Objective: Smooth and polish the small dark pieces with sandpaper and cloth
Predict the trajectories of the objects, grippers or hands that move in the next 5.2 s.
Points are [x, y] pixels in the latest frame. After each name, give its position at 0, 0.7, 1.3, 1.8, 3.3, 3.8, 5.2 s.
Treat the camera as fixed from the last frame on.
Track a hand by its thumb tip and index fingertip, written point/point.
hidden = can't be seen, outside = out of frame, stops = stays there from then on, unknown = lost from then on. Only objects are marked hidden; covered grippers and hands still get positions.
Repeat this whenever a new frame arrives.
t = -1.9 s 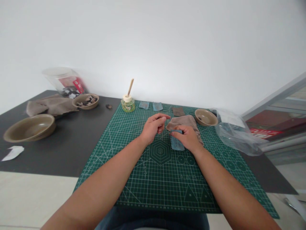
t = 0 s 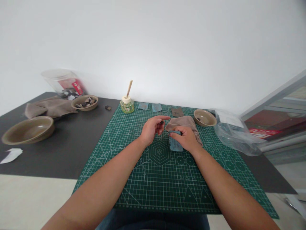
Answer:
blue-gray sandpaper sheet: [175, 142] [175, 143] [175, 142] [176, 144] [174, 145] [174, 145] [169, 138]
small dark piece: [159, 125] [162, 123] [163, 129] [166, 131] [160, 124] [163, 126] [162, 127]
left hand: [161, 121]/[169, 119] [163, 128]/[166, 115] [162, 131]/[169, 129] [164, 132]/[172, 131] [166, 127]/[169, 123] [165, 125]/[167, 123] [163, 126]/[167, 124]

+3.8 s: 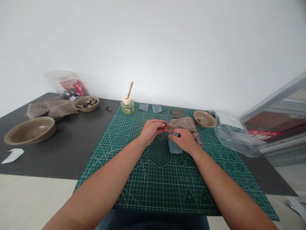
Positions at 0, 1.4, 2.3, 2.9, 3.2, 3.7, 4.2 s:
blue-gray sandpaper sheet: [175, 146] [170, 139] [170, 139] [169, 139] stops

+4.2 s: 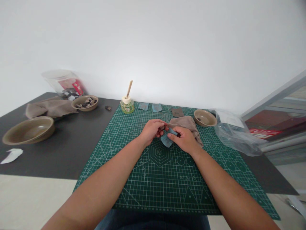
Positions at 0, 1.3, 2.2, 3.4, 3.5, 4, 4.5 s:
blue-gray sandpaper sheet: [167, 139] [165, 141] [175, 136] [172, 136] stops
small dark piece: [163, 128] [163, 130] [165, 127] [168, 127] stops
left hand: [164, 125]/[168, 125] [168, 126]/[171, 127] [166, 130]/[170, 123] [170, 131]/[170, 125] stops
right hand: [168, 134]/[172, 138] [167, 135]/[169, 138] [178, 132]/[174, 131] [173, 131]/[176, 134] stops

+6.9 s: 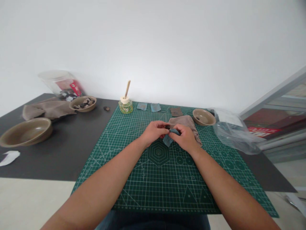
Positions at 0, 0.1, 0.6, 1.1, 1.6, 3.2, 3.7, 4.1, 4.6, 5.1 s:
small dark piece: [168, 127] [167, 126] [168, 129] [168, 129] [165, 128] hidden [199, 117] stops
left hand: [169, 132]/[172, 127] [169, 131]/[171, 126] [169, 133]/[172, 129] [168, 132]/[171, 130] [162, 126]/[163, 131] [171, 128]/[168, 132] [164, 124]/[163, 129] [163, 124]/[163, 128] [124, 116]/[124, 115] [112, 109]/[109, 110]
right hand: [170, 132]/[173, 136] [170, 132]/[173, 135] [170, 132]/[174, 135] [171, 131]/[174, 133] [171, 128]/[175, 122] [196, 118]/[196, 119] [164, 143]/[164, 133] [163, 142]/[161, 128] [167, 138]/[162, 128] [166, 138]/[162, 126]

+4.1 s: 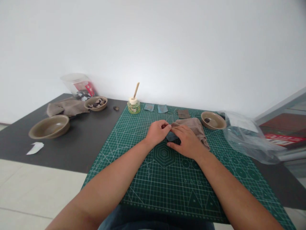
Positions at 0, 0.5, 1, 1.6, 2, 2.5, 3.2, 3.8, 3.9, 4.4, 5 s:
blue-gray sandpaper sheet: [172, 137] [172, 136] [173, 135] [171, 136] [172, 136] [176, 137] [180, 134] stops
small dark piece: [117, 109] [117, 109] [119, 108] [118, 109] [120, 109] [176, 115] [176, 132] stops
left hand: [169, 126]/[169, 129] [132, 116]/[132, 115] [121, 109]/[118, 109] [120, 111]/[116, 111] [123, 111]/[121, 112] [170, 114]/[172, 115] [172, 137]/[175, 132] [176, 137]/[176, 132] stops
right hand: [169, 144]/[167, 130] [173, 140]/[169, 129] [172, 140]/[168, 127] [170, 142]/[168, 128] [171, 141]/[168, 128] [173, 138]/[169, 136] [177, 132]/[175, 130] [177, 132]/[175, 130] [178, 132]/[176, 130] [180, 131]/[177, 128] [177, 134]/[174, 131]

